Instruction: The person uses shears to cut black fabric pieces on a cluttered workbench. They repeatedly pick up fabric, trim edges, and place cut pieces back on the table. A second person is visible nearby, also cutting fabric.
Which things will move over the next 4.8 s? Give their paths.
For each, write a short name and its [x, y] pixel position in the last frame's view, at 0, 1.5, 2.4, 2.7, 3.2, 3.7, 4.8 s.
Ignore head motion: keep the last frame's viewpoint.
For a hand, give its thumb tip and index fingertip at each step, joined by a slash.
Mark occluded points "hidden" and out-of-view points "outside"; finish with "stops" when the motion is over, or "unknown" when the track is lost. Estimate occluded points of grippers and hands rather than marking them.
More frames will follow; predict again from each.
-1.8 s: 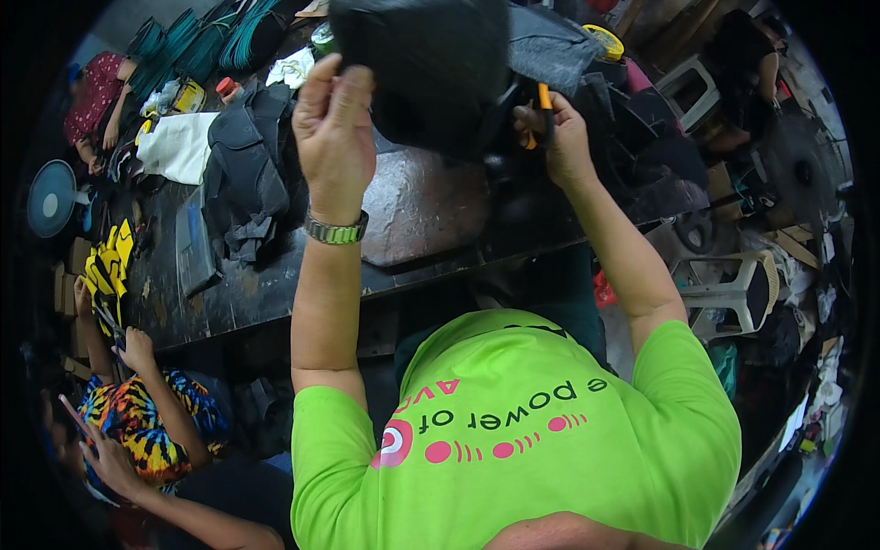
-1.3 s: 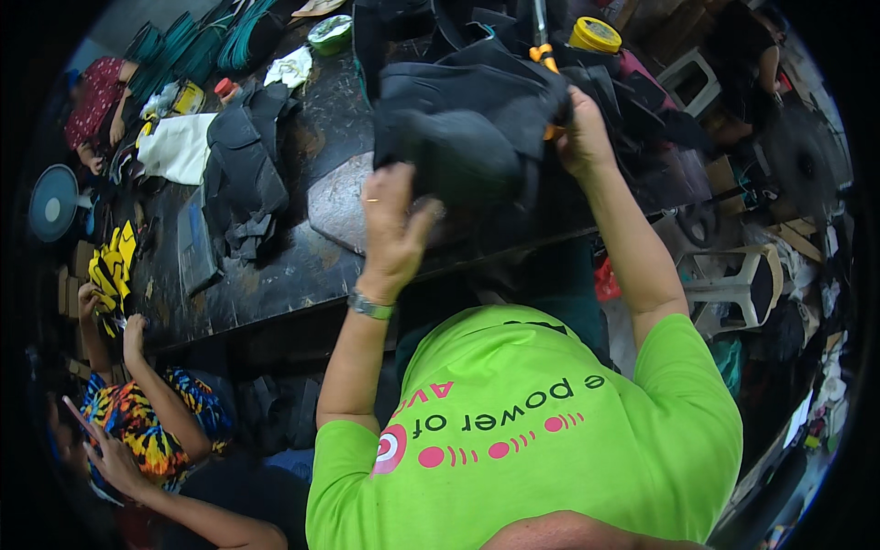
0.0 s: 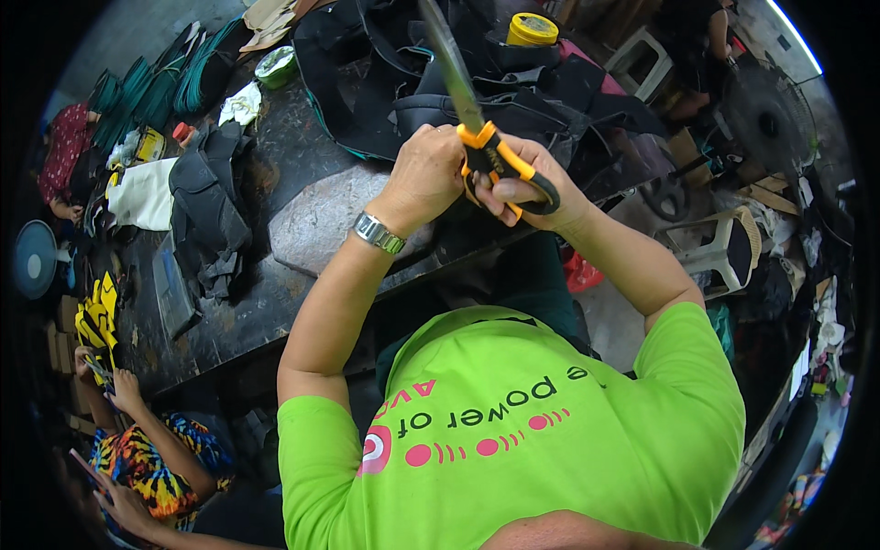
orange and black shears: [474, 126] [404, 85] [457, 58] [520, 57] [549, 204] [541, 211] [543, 231]
black fabric shoe upper: [440, 117] [383, 224] [403, 223] [407, 218] [444, 226] [442, 231] [444, 236]
black fabric shoe upper: hidden hidden [397, 90] [360, 113] stops
left hand: [457, 168]/[473, 139] [340, 164]/[395, 174] [377, 168]/[447, 155] [377, 159]/[366, 107] [453, 195]/[428, 139] [431, 195]/[435, 141] [439, 203]/[448, 148]
right hand: [493, 191]/[477, 168] [432, 155]/[386, 101] [456, 110]/[440, 71] [527, 124]/[520, 96] [582, 252]/[575, 234] [572, 258]/[568, 238] [591, 267]/[570, 256]

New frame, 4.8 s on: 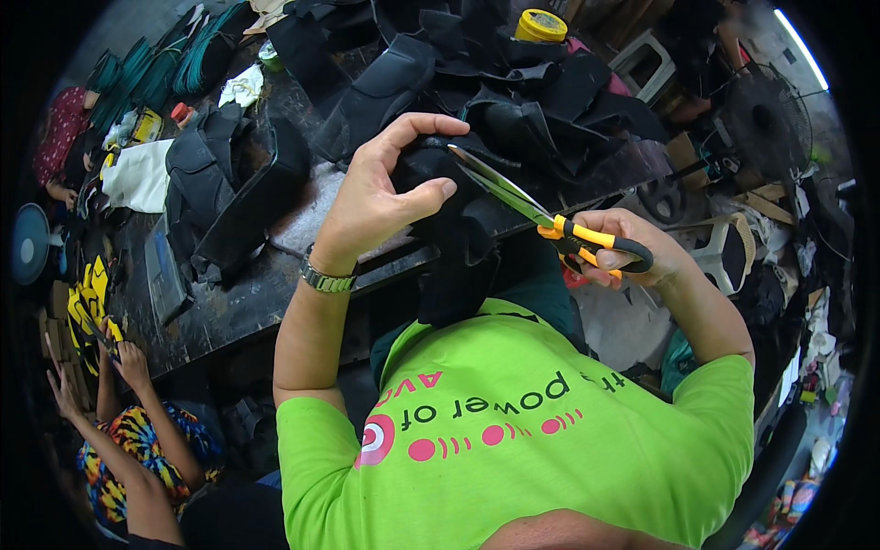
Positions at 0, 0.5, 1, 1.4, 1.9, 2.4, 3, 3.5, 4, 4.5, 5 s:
orange and black shears: [550, 223] [551, 226] [544, 226] [545, 223] [530, 215] [514, 201] [480, 187] [495, 119] [426, 251] [493, 133] [404, 124]
black fabric shoe upper: [451, 223] [451, 222] [450, 223] [451, 222] [452, 218] [451, 213] [438, 211] [364, 156] [310, 316] [359, 318] [384, 309]
left hand: [448, 189]/[459, 134] [454, 181]/[457, 127] [453, 178]/[457, 126] [454, 175]/[459, 128] [451, 164]/[458, 117] [443, 158]/[446, 110] [418, 156]/[418, 107] [297, 140]/[240, 103] [167, 251]/[159, 228] [165, 368]/[160, 261] [314, 339]/[327, 302]
right hand: [598, 260]/[575, 249] [588, 269]/[581, 262] [578, 277]/[575, 267] [586, 273]/[576, 257] [554, 268]/[558, 246] [539, 243]/[538, 228] [507, 228]/[508, 212] [489, 182]/[487, 162] [454, 312]/[413, 276] [495, 226]/[461, 188] [431, 204]/[399, 165]

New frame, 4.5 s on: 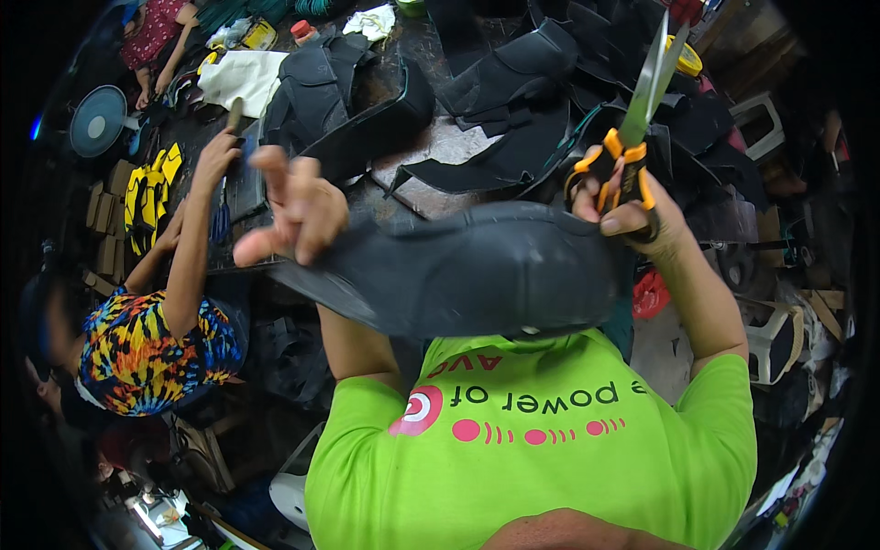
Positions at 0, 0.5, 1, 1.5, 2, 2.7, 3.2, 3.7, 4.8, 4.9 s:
orange and black shears: [628, 142] [550, 102] [567, 88] [529, 120] [568, 170] [586, 175] [578, 171] [591, 150] [635, 109] [630, 115]
black fabric shoe upper: [454, 272] [480, 272] [330, 91] [315, 96] [311, 95] [327, 96] [321, 100] [330, 85] stops
stack of black shoe uppers: [344, 110] [344, 110] [344, 110] [336, 107] [356, 107] [362, 100] [343, 107] [344, 92] stops
left hand: [223, 261]/[261, 151] [405, 277]/[426, 247] [296, 71]/[291, 69] [427, 97]/[399, 90] [292, 87]/[306, 80] [400, 129]/[387, 86] [344, 120]/[339, 121] [349, 116]/[328, 96] [494, 184]/[508, 141] [472, 192]/[490, 155]
right hand: [607, 230]/[583, 182] [556, 187]/[533, 139] [552, 153]/[551, 136] [522, 183]/[522, 174] [557, 234]/[552, 217] [575, 234]/[578, 218] [569, 226]/[568, 211] [583, 202]/[577, 197] [621, 147]/[627, 144] [618, 151]/[624, 148]

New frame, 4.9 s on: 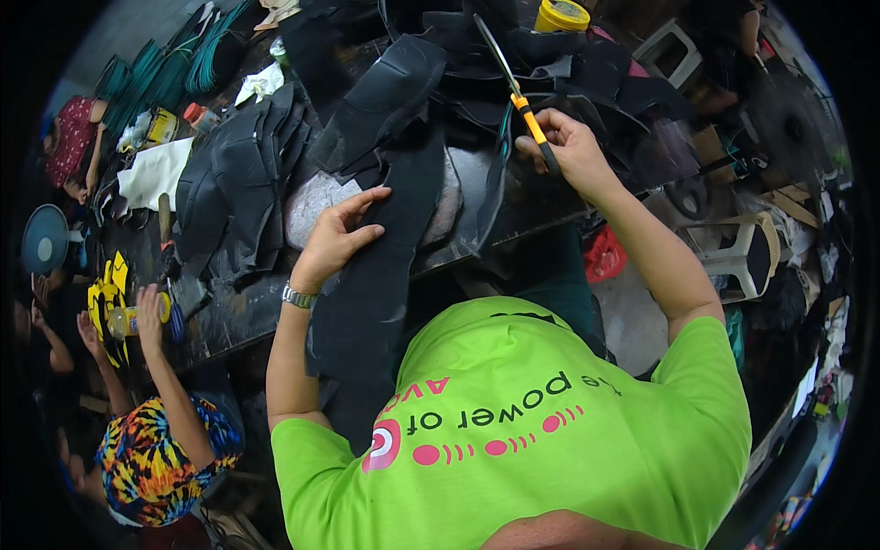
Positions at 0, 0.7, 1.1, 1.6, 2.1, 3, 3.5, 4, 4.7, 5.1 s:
orange and black shears: [518, 99] [468, 82] [482, 107] [511, 155] [504, 172] [500, 177] [464, 167] [462, 167] [434, 175] [444, 186]
black fabric shoe upper: [378, 110] [391, 110] [369, 147] [352, 184] [336, 203] [333, 220] [349, 236] [345, 243] [347, 259] [348, 275]
left hand: [384, 231]/[391, 188] [429, 52]/[397, 53] [335, 150]/[344, 137] [296, 202]/[320, 164] [279, 229]/[305, 189] [274, 256]/[294, 210] [301, 259]/[317, 218] [289, 270]/[306, 227] [349, 237]/[354, 185] [341, 256]/[359, 189]
right hand: [515, 141]/[523, 134] [473, 115]/[474, 130] [499, 144]/[502, 157] [536, 191]/[538, 195] [534, 206]/[526, 202] [536, 213]/[523, 208] [521, 194]/[487, 199] [519, 193]/[495, 188] [476, 210]/[470, 206] [509, 201]/[480, 207]

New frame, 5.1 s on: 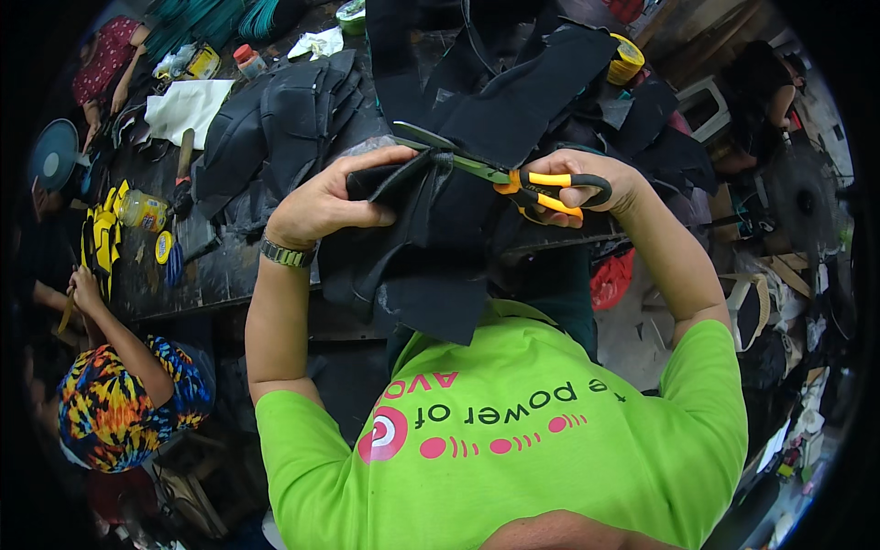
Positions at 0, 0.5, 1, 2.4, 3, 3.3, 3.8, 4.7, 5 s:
orange and black shears: [503, 177] [501, 199] [485, 117] [546, 82] [533, 119] [542, 138] [527, 151] [536, 154] [547, 185]
black fabric shoe upper: [392, 241] [384, 247] [408, 232] [268, 124] [276, 129] stops
black fabric shoe upper: hidden hidden hidden [448, 257] [449, 250] [436, 243] [373, 211] [470, 214] [482, 198]
left hand: [386, 221]/[416, 161] [373, 243]/[412, 189] [418, 201]/[436, 143] [244, 143]/[261, 129] [504, 208]/[472, 156] [483, 185]/[473, 124] [414, 182]/[421, 138] [487, 166]/[460, 134] [491, 144]/[491, 129]
right hand: [567, 203]/[527, 206] [561, 220]/[526, 220] [503, 193]/[471, 149] [524, 134]/[520, 134] [520, 177]/[523, 160] [530, 194]/[540, 181] [528, 202]/[544, 193] [537, 200]/[552, 201] [560, 233]/[569, 223]

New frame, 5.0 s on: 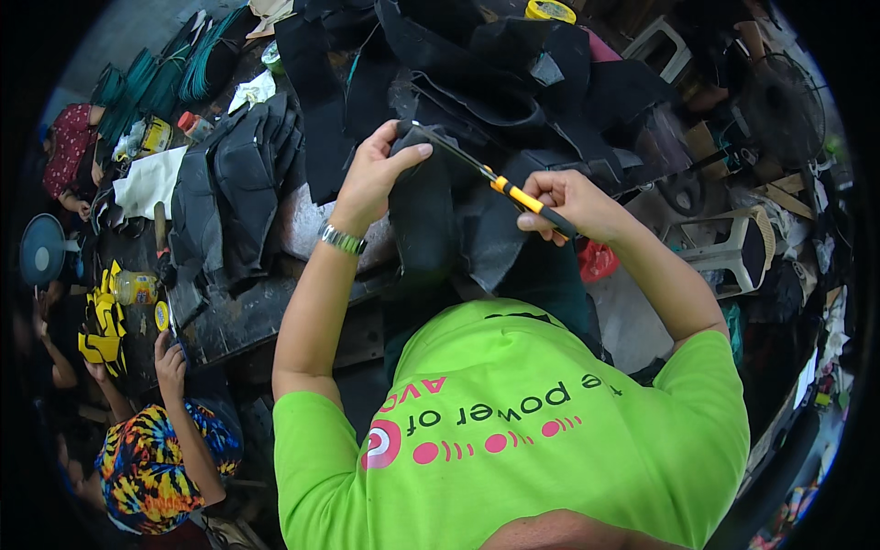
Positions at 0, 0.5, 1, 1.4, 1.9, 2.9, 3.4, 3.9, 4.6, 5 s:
orange and black shears: [495, 179] [500, 190] [435, 114] [444, 105] [442, 110] [507, 237] [512, 246] [504, 233] [503, 247] [501, 246]
black fabric shoe upper: [424, 213] [388, 232] [435, 244] [427, 248] [420, 247] [396, 258] [396, 269] [405, 275] [428, 283] [424, 284]
left hand: [429, 152]/[427, 135] [392, 181]/[399, 155] [456, 182]/[460, 165] [450, 193]/[449, 187] [431, 198]/[437, 173] [400, 221]/[403, 205] [400, 243]/[400, 238] [411, 257]/[415, 252] [426, 283]/[437, 275] [422, 286]/[430, 282]
right hand: [519, 225]/[529, 211] [525, 230]/[539, 211] [451, 163]/[464, 139] [448, 163]/[458, 137] [455, 160]/[467, 141] [537, 270]/[541, 267] [540, 275]/[547, 273] [534, 262]/[542, 265] [535, 278]/[555, 266] [536, 272]/[553, 260]

